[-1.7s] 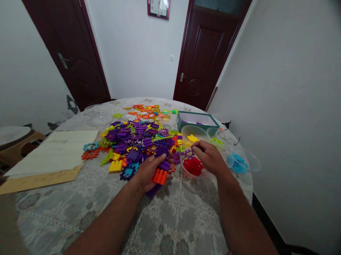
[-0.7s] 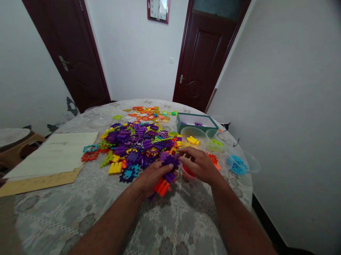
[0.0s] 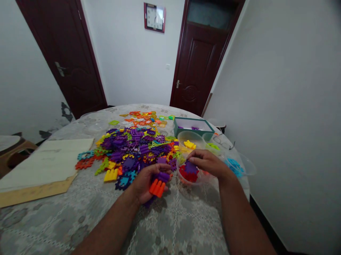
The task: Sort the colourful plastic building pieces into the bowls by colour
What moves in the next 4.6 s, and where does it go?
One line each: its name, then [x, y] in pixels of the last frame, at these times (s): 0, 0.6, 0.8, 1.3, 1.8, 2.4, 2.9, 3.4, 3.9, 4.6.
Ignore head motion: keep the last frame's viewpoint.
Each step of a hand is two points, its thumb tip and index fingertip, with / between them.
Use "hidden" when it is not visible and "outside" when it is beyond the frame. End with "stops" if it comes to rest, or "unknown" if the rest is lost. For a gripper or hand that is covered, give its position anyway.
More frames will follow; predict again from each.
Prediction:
orange ridged block: [157, 188] [156, 187] [156, 186] [156, 186] [154, 184] [153, 190] [151, 181] [151, 182] [157, 178] [214, 167]
purple gear piece: [164, 176] [167, 173] [166, 171] [175, 168] [191, 126] hidden hidden hidden hidden hidden
purple ridged block: hidden hidden hidden [158, 173] [161, 169] [162, 173] [181, 150] hidden hidden hidden
left hand: [162, 171]/[169, 167] [166, 168]/[170, 163] [165, 166]/[168, 161] [160, 169]/[167, 161] [163, 162]/[165, 159] [164, 161]/[168, 161] [152, 154]/[160, 159] [148, 154]/[159, 159] [152, 154]/[163, 159] [147, 153]/[150, 155]
right hand: [191, 158]/[188, 158] [188, 153]/[183, 151] [173, 168]/[167, 162] [178, 171]/[173, 167] [193, 130]/[194, 124] [165, 173]/[157, 166] [184, 150]/[180, 146] [171, 161]/[165, 158] [164, 177]/[158, 171] [188, 164]/[182, 160]

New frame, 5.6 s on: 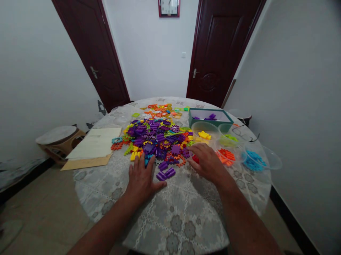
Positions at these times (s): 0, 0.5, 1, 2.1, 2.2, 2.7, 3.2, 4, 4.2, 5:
large purple gear: hidden hidden hidden hidden hidden [151, 141] [147, 137] [155, 140] [169, 137] [204, 119]
purple ridged block: hidden hidden hidden [159, 156] [156, 154] [143, 147] [138, 145] [146, 146] [156, 143] [166, 143]
blue gear piece: hidden hidden hidden hidden hidden [149, 160] [144, 154] [152, 159] [160, 159] [169, 157]
left hand: [163, 182]/[154, 157] [158, 168]/[145, 146] unknown
right hand: [188, 158]/[186, 150] [168, 175]/[169, 158] [167, 168]/[165, 156] [171, 167]/[166, 159] [172, 168]/[168, 159] [174, 166]/[169, 161] [174, 164]/[168, 163] [173, 162]/[168, 148] [175, 144]/[177, 128] [206, 122]/[205, 116]

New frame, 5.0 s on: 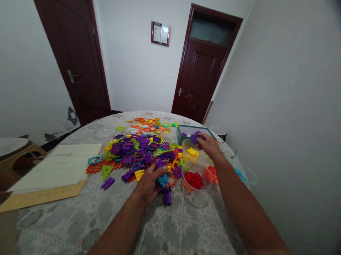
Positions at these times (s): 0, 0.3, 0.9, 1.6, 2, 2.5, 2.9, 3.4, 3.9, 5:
purple ridged block: [160, 164] [159, 165] [166, 169] [194, 133] hidden hidden hidden hidden hidden hidden
purple ridged block: hidden hidden hidden [164, 167] [168, 168] [166, 173] [170, 172] [191, 135] hidden hidden
blue gear piece: [163, 180] [163, 181] [163, 180] [161, 178] [164, 180] [163, 184] [165, 183] [162, 179] [161, 177] [204, 166]
left hand: [168, 167]/[166, 162] [167, 166]/[166, 165] [164, 163]/[168, 167] [162, 163]/[165, 161] [165, 164]/[169, 166] [166, 165]/[169, 169] [169, 166]/[171, 167] [163, 164]/[168, 167] [160, 162]/[165, 164] [164, 165]/[161, 162]
right hand: [197, 141]/[195, 135] [197, 140]/[194, 133] [168, 175]/[162, 167] [194, 138]/[193, 132] [181, 156]/[176, 152] [172, 175]/[162, 165] [173, 175]/[168, 168] [193, 138]/[192, 134] [164, 184]/[161, 174] [207, 170]/[205, 160]

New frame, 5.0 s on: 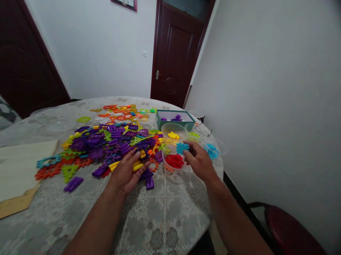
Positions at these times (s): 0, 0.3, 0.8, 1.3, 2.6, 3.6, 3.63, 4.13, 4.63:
blue gear piece: [182, 148] [216, 139] hidden hidden hidden hidden hidden hidden hidden
yellow ridged block: [141, 155] [141, 156] [140, 164] [143, 164] [151, 161] [171, 137] stops
small yellow block: [137, 167] [138, 166] [140, 170] [140, 171] [142, 172] [144, 159] [144, 159] [172, 129] hidden
left hand: [141, 154]/[138, 151] [142, 154]/[139, 151] [144, 154]/[144, 153] [145, 155]/[148, 154] [149, 159]/[151, 155] [144, 156]/[146, 150] [144, 156]/[147, 150] [128, 151]/[130, 150] [91, 152]/[89, 147]
right hand: [186, 151]/[184, 142] [218, 141]/[218, 135] [194, 149]/[190, 145] [159, 157]/[156, 152] [152, 165]/[147, 157] [144, 165]/[140, 158] [145, 163]/[141, 159] [176, 131]/[174, 128] [155, 191]/[147, 174]

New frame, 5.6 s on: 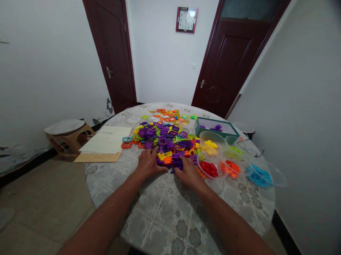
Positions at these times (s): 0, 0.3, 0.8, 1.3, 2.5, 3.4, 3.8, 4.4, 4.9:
orange ridged block: [167, 161] [162, 163] [165, 165] [170, 167] [173, 171] [173, 170] [173, 169] [171, 167] [169, 165]
left hand: [166, 169]/[158, 147] [166, 169]/[161, 151] [168, 172]/[166, 156] [169, 174]/[169, 157] [168, 171]/[173, 157] stops
right hand: [177, 168]/[179, 156] [171, 167]/[173, 157] [172, 168]/[173, 159] [173, 168]/[174, 159] [176, 170]/[176, 166] [175, 169]/[175, 164] stops

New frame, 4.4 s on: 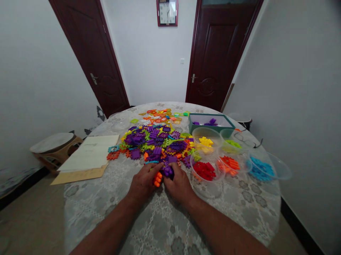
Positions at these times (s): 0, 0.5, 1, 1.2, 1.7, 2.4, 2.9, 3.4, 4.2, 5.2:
orange ridged block: [158, 179] [157, 178] [148, 170] [144, 168] [133, 153] [145, 157] [158, 161] [151, 156] [151, 156] [159, 162]
handful of mostly purple pieces: [167, 171] [166, 176] [161, 172] [159, 172] [147, 165] [158, 169] [163, 173] [161, 167] [158, 171] [160, 176]
small purple piece: hidden hidden hidden hidden hidden hidden [169, 160] [205, 114] hidden hidden
left hand: [156, 178]/[163, 164] [157, 178]/[162, 166] [152, 170]/[154, 165] [150, 168]/[151, 163] [147, 151]/[147, 150] [158, 157]/[159, 158] [168, 166]/[169, 165] [160, 158]/[161, 155] [160, 157]/[162, 155] [166, 165]/[170, 166]
right hand: [167, 178]/[166, 172] [168, 183]/[165, 173] [170, 177]/[167, 166] [170, 174]/[169, 162] [172, 169]/[168, 162] [170, 168]/[169, 157] [172, 161]/[169, 159] [205, 120]/[204, 117] [168, 168]/[164, 163] [185, 156]/[178, 152]

